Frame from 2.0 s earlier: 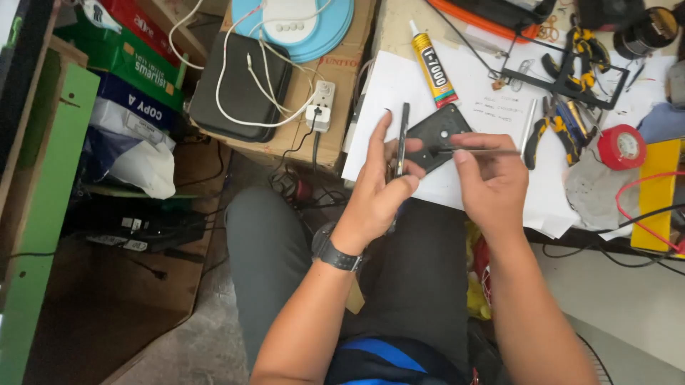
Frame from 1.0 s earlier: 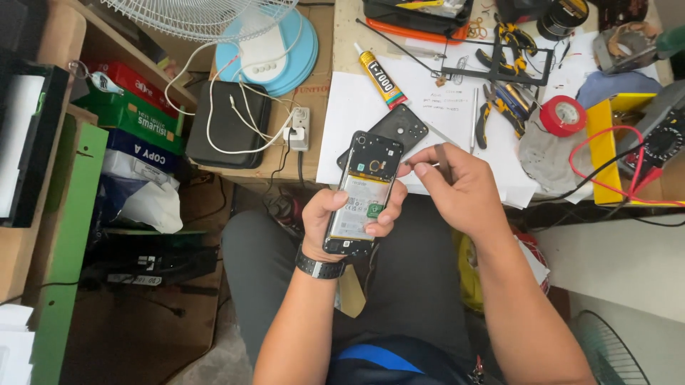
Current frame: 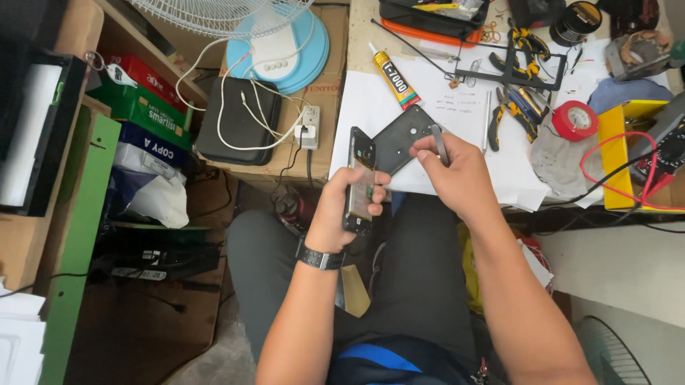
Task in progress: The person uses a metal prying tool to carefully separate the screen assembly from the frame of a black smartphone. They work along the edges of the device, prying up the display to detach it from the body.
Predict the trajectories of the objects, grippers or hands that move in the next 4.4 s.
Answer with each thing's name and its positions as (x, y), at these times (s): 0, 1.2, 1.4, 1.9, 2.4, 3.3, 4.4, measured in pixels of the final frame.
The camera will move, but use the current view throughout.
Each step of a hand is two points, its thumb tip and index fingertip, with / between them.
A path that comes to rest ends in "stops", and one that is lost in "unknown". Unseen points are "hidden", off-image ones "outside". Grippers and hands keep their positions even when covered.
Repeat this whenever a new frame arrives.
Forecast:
black smartphone with exposed battery: (360, 184) (386, 238) (379, 244) (385, 249) (385, 258) (398, 243) (398, 252)
thin metal prying tool: (441, 148) (450, 236) (454, 225) (462, 231) (468, 235) (484, 225) (483, 223)
left hand: (362, 172)/(389, 177) (389, 257)/(399, 200) (385, 258)/(402, 207) (394, 262)/(412, 213) (393, 262)/(428, 217) (411, 249)/(439, 210) (412, 252)/(437, 216)
right hand: (423, 153)/(416, 146) (411, 232)/(420, 229) (422, 232)/(427, 219) (432, 235)/(435, 231) (435, 233)/(439, 230) (451, 225)/(457, 224) (451, 226)/(456, 224)

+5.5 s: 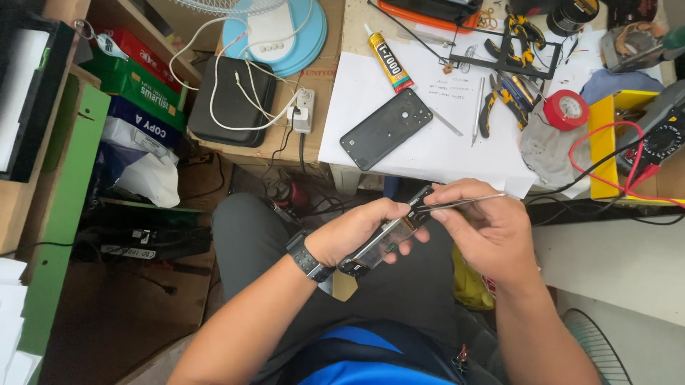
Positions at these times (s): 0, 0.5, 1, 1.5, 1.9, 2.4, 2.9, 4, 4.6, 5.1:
black smartphone with exposed battery: (387, 233) (388, 236) (393, 230) (398, 229) (399, 226) (403, 217) (406, 216) stops
thin metal prying tool: (459, 202) (455, 216) (447, 222) (447, 222) (445, 221) (450, 209) stops
left hand: (407, 213)/(426, 229) (400, 210)/(433, 218) (403, 200)/(435, 209) (406, 198)/(434, 210) (406, 199)/(434, 210) (412, 187)/(435, 185) (416, 185)/(436, 182) (422, 187)/(445, 203) (423, 186)/(444, 202) (422, 183)/(439, 190)
right hand: (437, 211)/(441, 202) (423, 210)/(432, 207) (418, 207)/(425, 204) (422, 206)/(426, 202) (422, 202)/(425, 200) (426, 190)/(428, 189) (428, 187)/(432, 186) (437, 193)/(441, 192) (435, 191)/(439, 191) (432, 186)/(434, 189)

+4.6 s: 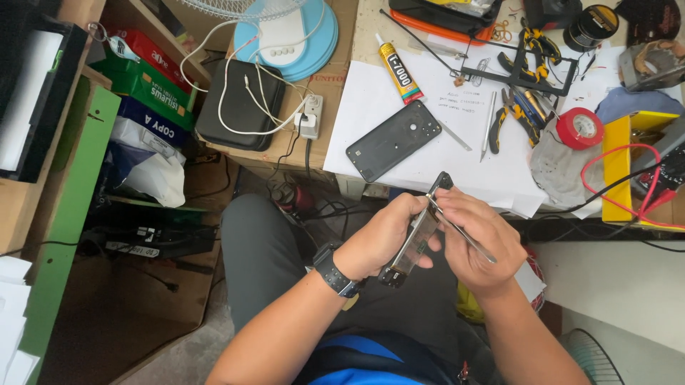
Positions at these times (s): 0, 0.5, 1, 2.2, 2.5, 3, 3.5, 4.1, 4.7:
black smartphone with exposed battery: (415, 232) (415, 228) (417, 229) (419, 226) (419, 226) (422, 214) (438, 172) stops
thin metal prying tool: (461, 230) (458, 227) (460, 226) (476, 214) (477, 214) (491, 174) (506, 158) (488, 169) (488, 174)
left hand: (427, 201)/(449, 217) (427, 198)/(444, 204) (428, 197)/(447, 209) (432, 197)/(445, 190) (431, 198)/(444, 191) (435, 215)/(433, 166) (433, 164)/(443, 139) (434, 190)/(439, 143) (437, 192)/(442, 141)
right hand: (440, 209)/(443, 209) (437, 204)/(439, 207) (436, 203)/(441, 205) (451, 197)/(458, 199) (455, 197)/(461, 196) (471, 177)/(476, 170) (487, 158)/(496, 149) (466, 168)/(479, 161) (466, 172)/(479, 166)

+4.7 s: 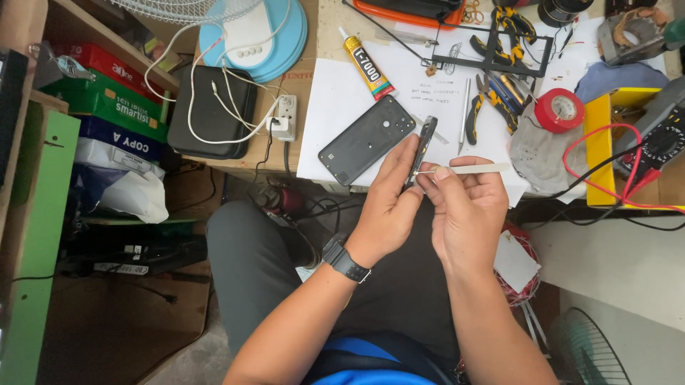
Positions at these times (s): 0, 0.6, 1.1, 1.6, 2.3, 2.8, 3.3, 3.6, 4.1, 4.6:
left hand: (414, 191)/(415, 138) (411, 183)/(412, 135) (411, 180)/(412, 134) (412, 180)/(413, 134) (410, 179)/(413, 134) (409, 179)/(411, 135) stops

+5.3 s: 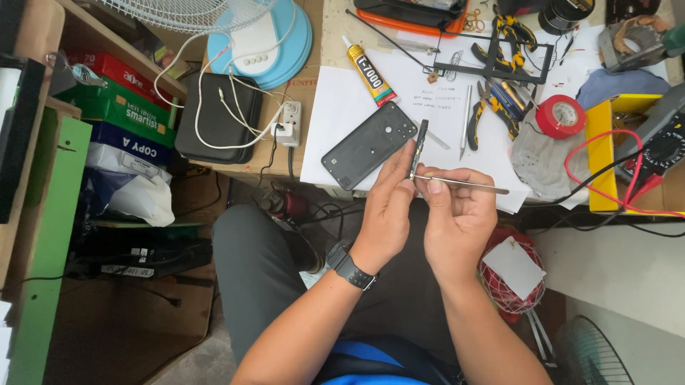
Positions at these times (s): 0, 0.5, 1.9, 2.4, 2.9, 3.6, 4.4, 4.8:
left hand: (405, 186)/(410, 141) (405, 185)/(409, 141) (403, 185)/(409, 141) (404, 185)/(407, 141) (398, 187)/(400, 145) (400, 186)/(401, 144) (399, 188)/(394, 141) (402, 190)/(369, 138)

